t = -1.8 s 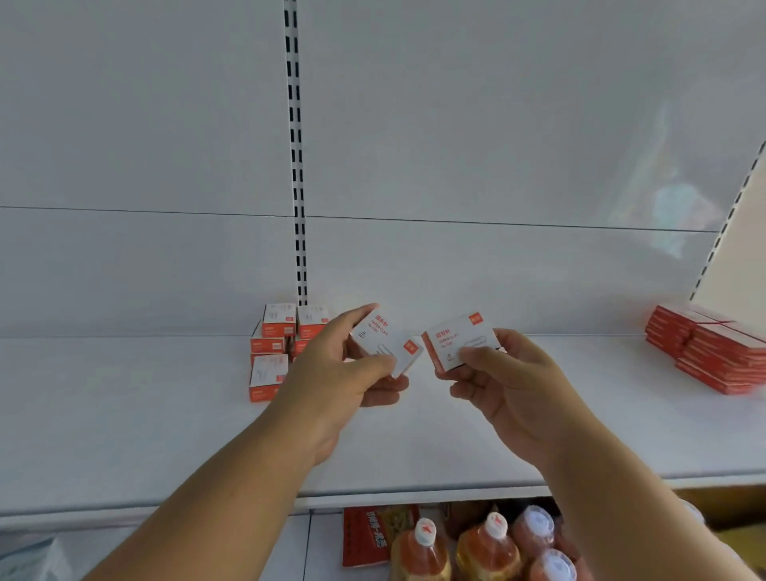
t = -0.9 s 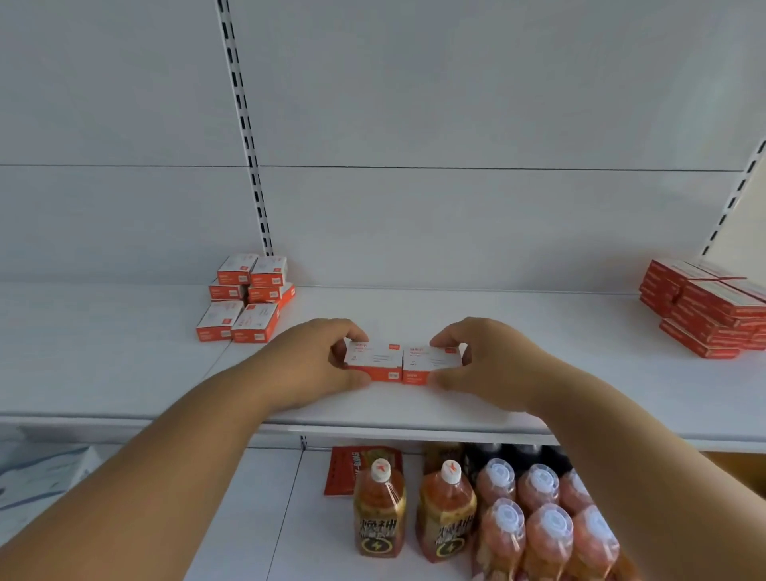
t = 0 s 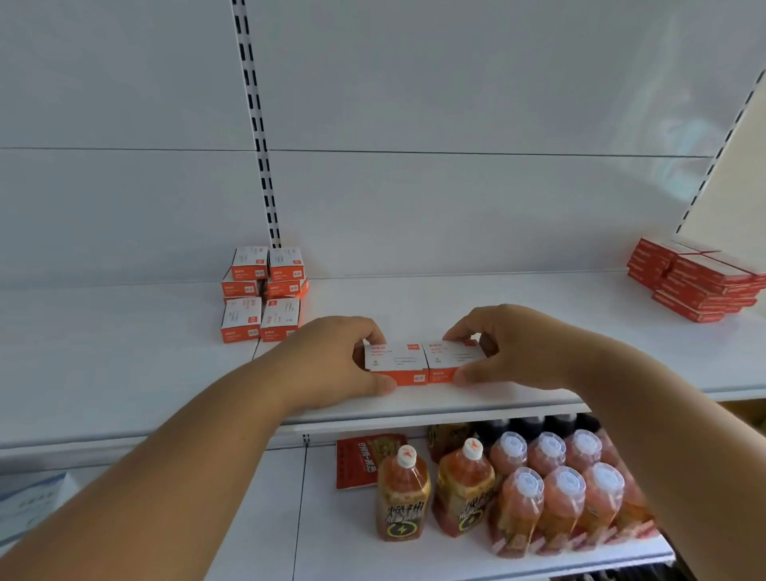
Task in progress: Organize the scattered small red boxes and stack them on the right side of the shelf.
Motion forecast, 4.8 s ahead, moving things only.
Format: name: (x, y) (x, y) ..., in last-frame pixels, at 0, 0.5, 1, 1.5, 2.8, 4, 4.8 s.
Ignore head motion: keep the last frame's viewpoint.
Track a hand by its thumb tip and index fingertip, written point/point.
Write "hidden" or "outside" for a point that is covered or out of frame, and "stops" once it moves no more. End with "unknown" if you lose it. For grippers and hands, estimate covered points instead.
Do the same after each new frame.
white and red paper clip box: (242, 319) (244, 326) (246, 334) (288, 284) (390, 336) stops
white and red paper clip box: (280, 319) (280, 319) (293, 325) (360, 270) (443, 331) stops
left hand: (397, 385)/(387, 355) (289, 321)/(282, 318) (254, 351)/(244, 319) (306, 313)/(281, 249) (413, 359)/(407, 310) (314, 297)/(308, 293) (228, 272)/(230, 279)
right hand: (450, 372)/(442, 340) (326, 306)/(327, 297) (273, 331)/(304, 309) (359, 295)/(361, 260) (450, 330)/(444, 305) (342, 279)/(351, 280) (299, 265)/(301, 251)

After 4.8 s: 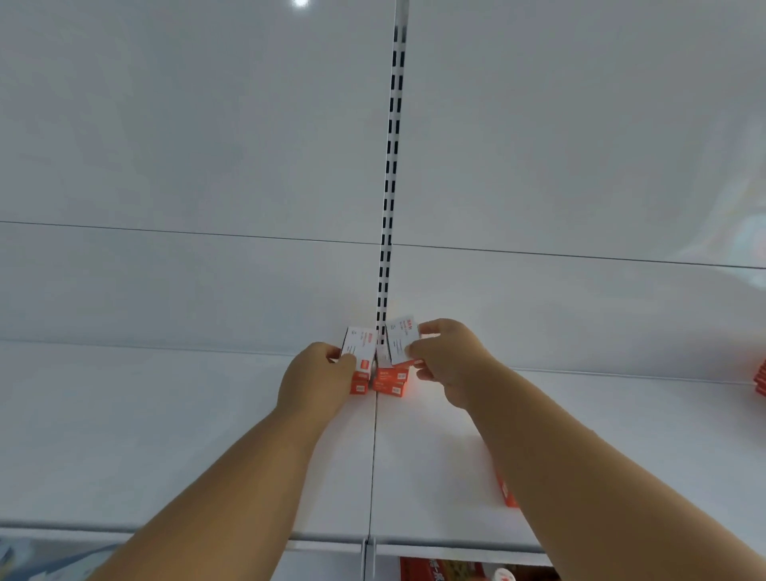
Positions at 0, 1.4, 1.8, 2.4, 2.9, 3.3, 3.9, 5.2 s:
white and red paper clip box: (359, 350) (490, 411) (497, 411) (491, 414) stops
white and red paper clip box: (403, 340) (550, 414) (548, 414) (554, 414) stops
white and red paper clip box: (360, 377) (360, 377) (360, 377) (360, 377) (363, 353) (370, 339) (483, 338) (490, 390)
white and red paper clip box: (393, 374) (393, 374) (393, 374) (393, 374) (393, 374) (399, 356) (551, 326) (528, 391)
left hand: (344, 354)/(344, 361) (484, 392)/(457, 419) (491, 389)/(464, 422) (486, 390)/(459, 421) (363, 338)/(343, 345) (368, 347)/(360, 330) (480, 338)/(488, 309) (477, 371)/(454, 395)
right hand: (413, 354)/(413, 338) (560, 395)/(551, 395) (560, 398)/(565, 411) (563, 388)/(579, 411) (409, 342)/(430, 363) (406, 365)/(409, 361) (569, 337)/(548, 332) (537, 382)/(545, 395)

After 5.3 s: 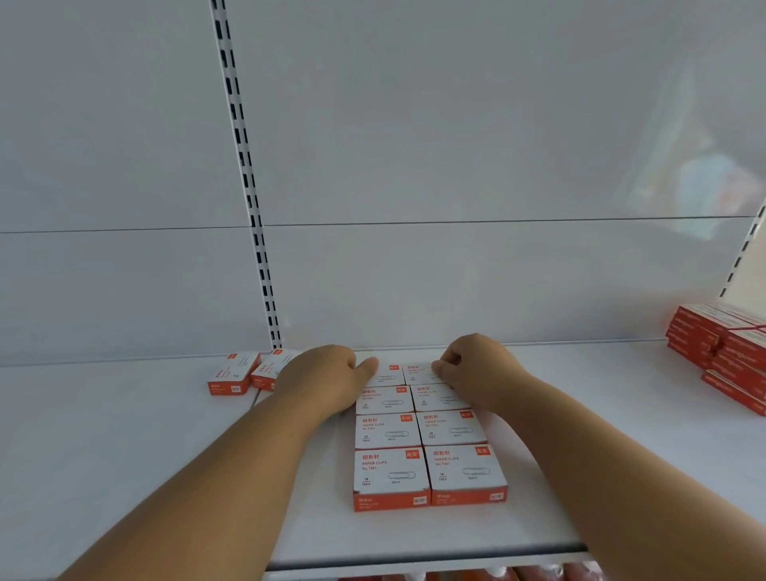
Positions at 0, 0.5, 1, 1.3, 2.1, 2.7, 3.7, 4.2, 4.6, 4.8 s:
white and red paper clip box: (233, 373) (235, 372) (237, 371) (225, 373) (334, 283) (375, 347) (382, 357) stops
white and red paper clip box: (273, 368) (272, 366) (271, 365) (273, 362) (403, 273) (430, 339) (419, 354) (426, 355) stops
left hand: (373, 355)/(348, 385) (302, 330)/(288, 361) (233, 370)/(235, 341) (243, 400)/(238, 346) (330, 296)/(331, 236) (362, 333)/(363, 328) (365, 344)/(360, 342) (368, 357)/(352, 362) (396, 500)/(354, 497) (395, 511)/(365, 482)
right hand: (436, 361)/(447, 376) (376, 339)/(385, 331) (276, 371)/(293, 360) (274, 389)/(288, 343) (411, 277)/(407, 262) (433, 332)/(439, 328) (424, 345)/(431, 350) (448, 345)/(466, 358) (466, 495)/(510, 446) (470, 515)/(518, 488)

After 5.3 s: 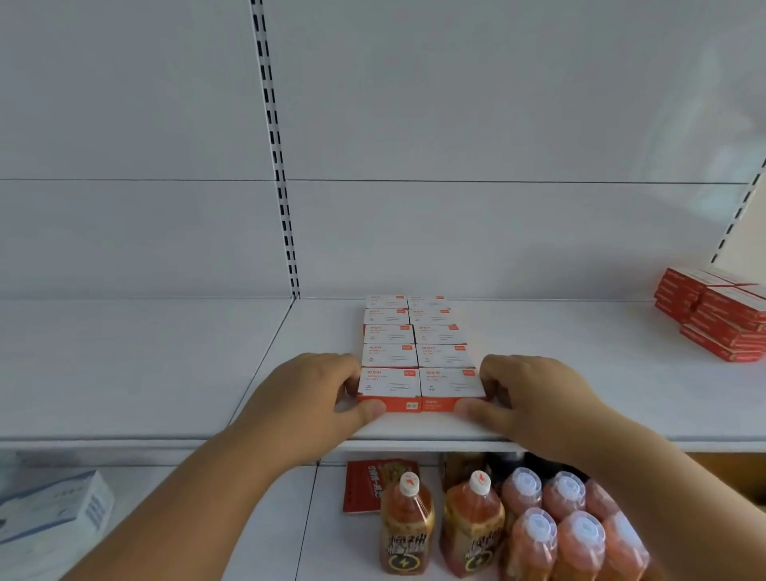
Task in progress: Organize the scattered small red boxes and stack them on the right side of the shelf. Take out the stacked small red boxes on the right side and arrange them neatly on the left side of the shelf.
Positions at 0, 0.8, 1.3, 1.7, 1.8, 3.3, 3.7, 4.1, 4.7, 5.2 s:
left hand: (389, 405)/(357, 399) (370, 340)/(345, 381) (376, 352)/(355, 380) (376, 329)/(361, 354) (375, 329)/(359, 353) (376, 293)/(360, 316) (373, 283)/(359, 300) (390, 295)/(394, 290) (393, 282)/(400, 270) (564, 311)/(568, 300)
right hand: (459, 406)/(498, 400) (472, 331)/(494, 374) (455, 341)/(484, 375) (450, 317)/(473, 347) (452, 322)/(475, 351) (439, 294)/(458, 319) (444, 288)/(461, 308) (426, 297)/(429, 293) (453, 287)/(461, 274) (612, 278)/(619, 260)

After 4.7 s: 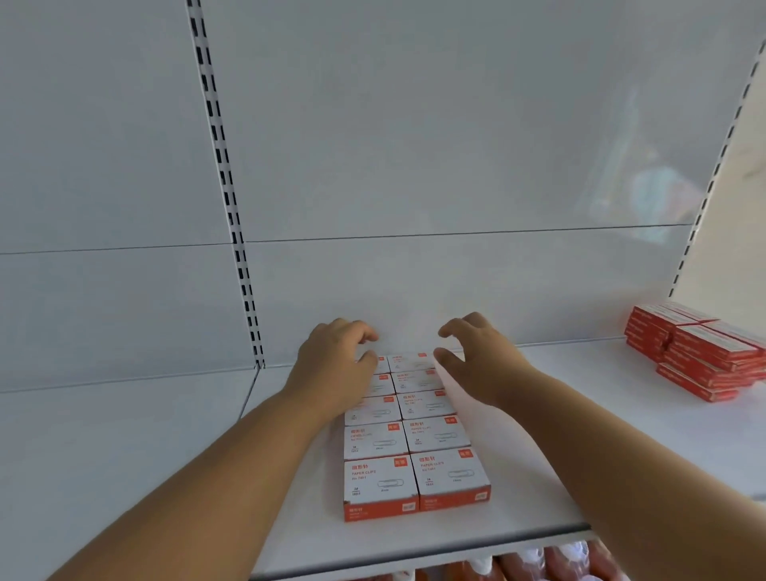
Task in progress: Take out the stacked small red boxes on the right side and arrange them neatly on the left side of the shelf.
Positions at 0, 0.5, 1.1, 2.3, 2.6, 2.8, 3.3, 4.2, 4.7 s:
flat red staple box: (713, 341) (713, 341) (713, 341) (660, 414) (602, 440) (612, 443) (644, 462) (650, 464) (654, 465)
flat red staple box: (742, 335) (742, 335) (742, 335) (723, 377) (658, 429) (664, 433) (692, 451) stops
left hand: (371, 346)/(377, 331) (557, 374)/(558, 359) (718, 342)/(691, 347) (638, 415)/(644, 380) (583, 424)/(582, 412) (616, 452)/(591, 412) (646, 468)/(625, 424) (758, 355)/(722, 343) (728, 356)/(697, 372)
right hand: (435, 346)/(440, 329) (598, 333)/(600, 312) (740, 324)/(732, 316) (730, 378)/(723, 369) (666, 420)/(644, 408) (681, 446)/(647, 411) (710, 462)/(671, 428) (748, 343)/(748, 328) (754, 358)/(757, 341)

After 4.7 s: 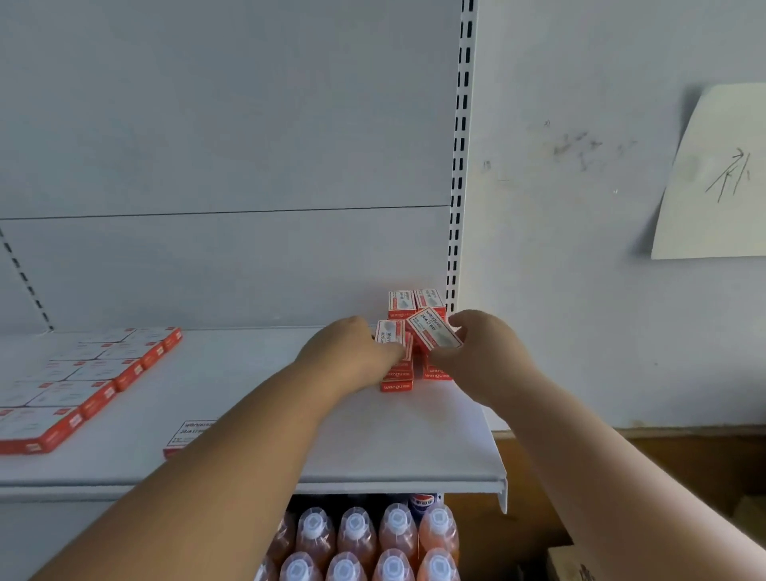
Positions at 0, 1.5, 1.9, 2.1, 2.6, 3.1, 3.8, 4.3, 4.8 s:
flat red staple box: (390, 334) (251, 402) (244, 403) stops
flat red staple box: (434, 331) (287, 403) stops
flat red staple box: hidden (374, 352) (374, 352) (374, 352) (386, 349) (396, 347) (326, 323) (245, 375) (251, 381)
flat red staple box: hidden (420, 345) (420, 345) (420, 345) (420, 345) (430, 340) (400, 305) (309, 369) (306, 380)
left hand: (402, 344)/(378, 359) (221, 388)/(240, 390) (210, 384)/(203, 383) (215, 393)/(218, 387) (236, 355)/(241, 358) (409, 327)/(375, 343) (320, 317)/(325, 310) (239, 353)/(244, 354) (242, 361)/(237, 368)
right hand: (433, 349)/(443, 331) (296, 387)/(296, 386) (302, 382)/(323, 389) (302, 385)/(322, 389) (344, 352)/(352, 361) (420, 331)/(455, 349) (413, 309)/(415, 308) (320, 353)/(318, 358) (310, 363)/(319, 372)

